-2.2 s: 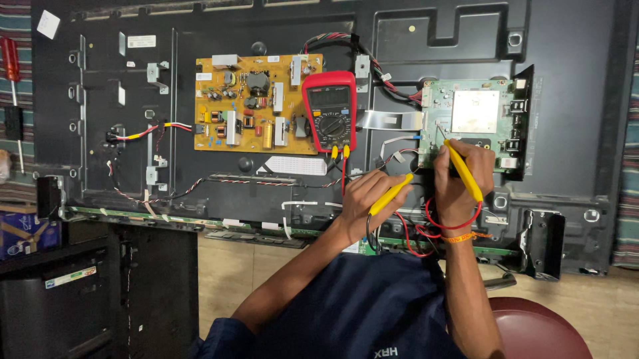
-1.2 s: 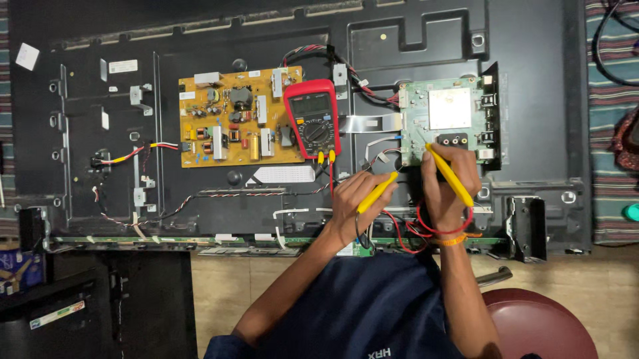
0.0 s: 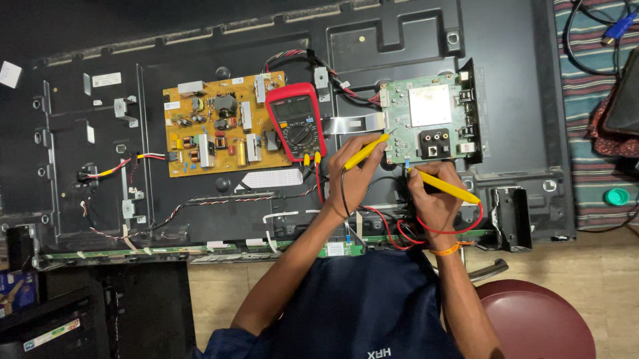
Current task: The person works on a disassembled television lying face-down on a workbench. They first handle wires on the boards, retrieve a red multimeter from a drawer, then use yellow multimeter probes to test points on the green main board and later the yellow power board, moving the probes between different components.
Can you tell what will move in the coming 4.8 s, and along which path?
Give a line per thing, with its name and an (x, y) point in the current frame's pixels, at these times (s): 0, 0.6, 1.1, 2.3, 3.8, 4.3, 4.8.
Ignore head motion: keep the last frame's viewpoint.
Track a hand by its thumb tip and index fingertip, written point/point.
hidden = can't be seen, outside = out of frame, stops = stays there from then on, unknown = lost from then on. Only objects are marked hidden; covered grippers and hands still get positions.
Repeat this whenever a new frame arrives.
yellow probe with black lead: (365, 152) (368, 144) (361, 145) (368, 166) (366, 206) (360, 205) (360, 205)
yellow probe with red lead: (446, 186) (444, 188) (442, 187) (468, 188) (382, 197) (388, 197) (388, 197)
left hand: (382, 147)/(377, 138) (386, 146)/(382, 132) (390, 145)/(385, 131) (379, 157)/(376, 150) (400, 190)/(402, 156) (398, 169)/(401, 145) (405, 159)/(398, 139)
right hand: (414, 170)/(420, 170) (415, 174)/(420, 173) (418, 173)/(424, 174) (435, 166)/(438, 165) (403, 169)/(408, 142) (437, 151)/(432, 131) (450, 128)/(446, 118)

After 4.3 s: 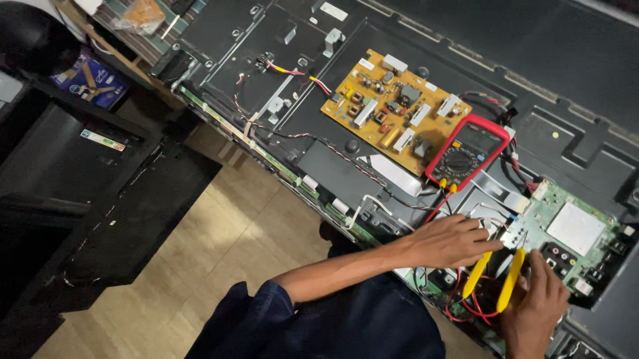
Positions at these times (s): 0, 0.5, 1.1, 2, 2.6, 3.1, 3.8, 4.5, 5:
thin red and black wire: hidden hidden hidden hidden (320, 98) (324, 100) (340, 70) (358, 85) hidden
left hand: (477, 261)/(498, 245) (492, 258)/(500, 238) (411, 221)/(411, 209) (336, 138)/(327, 114) (330, 137)/(334, 127) (336, 136)/(337, 129) (364, 56)/(369, 54) (392, 93)/(392, 94) (377, 93)/(373, 84)
right hand: (520, 277)/(534, 258) (544, 268)/(548, 258) (445, 231)/(442, 220) (368, 205)/(366, 194) (369, 211)/(369, 200) (369, 209)/(369, 198) (370, 208)/(372, 198) stops

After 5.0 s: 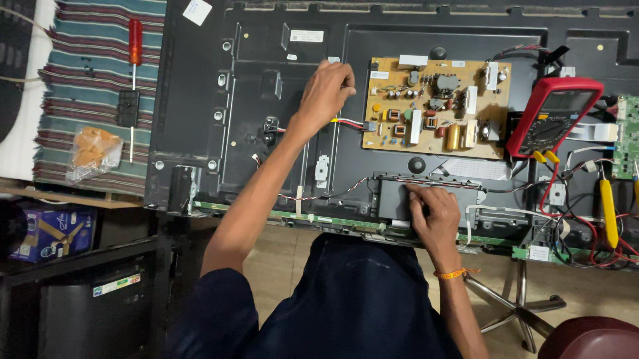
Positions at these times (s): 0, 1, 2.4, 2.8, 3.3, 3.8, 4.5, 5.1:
yellow probe with black lead: (609, 212) (609, 212) (628, 218) (550, 207) (370, 181) (251, 152) (398, 113) (408, 109)
yellow probe with red lead: (637, 192) (637, 192) outside (567, 215) (510, 193) (491, 161) (471, 128) (491, 119)
left hand: (357, 89)/(350, 83) (360, 92)/(359, 80) (363, 159)/(367, 154) (428, 213)/(438, 188) (353, 175)/(354, 157) (209, 147)/(210, 121) (385, 128)/(382, 110) (393, 130)/(390, 120)
right hand: (413, 197)/(408, 188) (420, 200)/(419, 186) (611, 224)/(630, 227) (533, 222)/(557, 221) (457, 211)/(456, 199) (624, 239)/(629, 223) (437, 142)/(449, 134) (465, 136)/(470, 131)

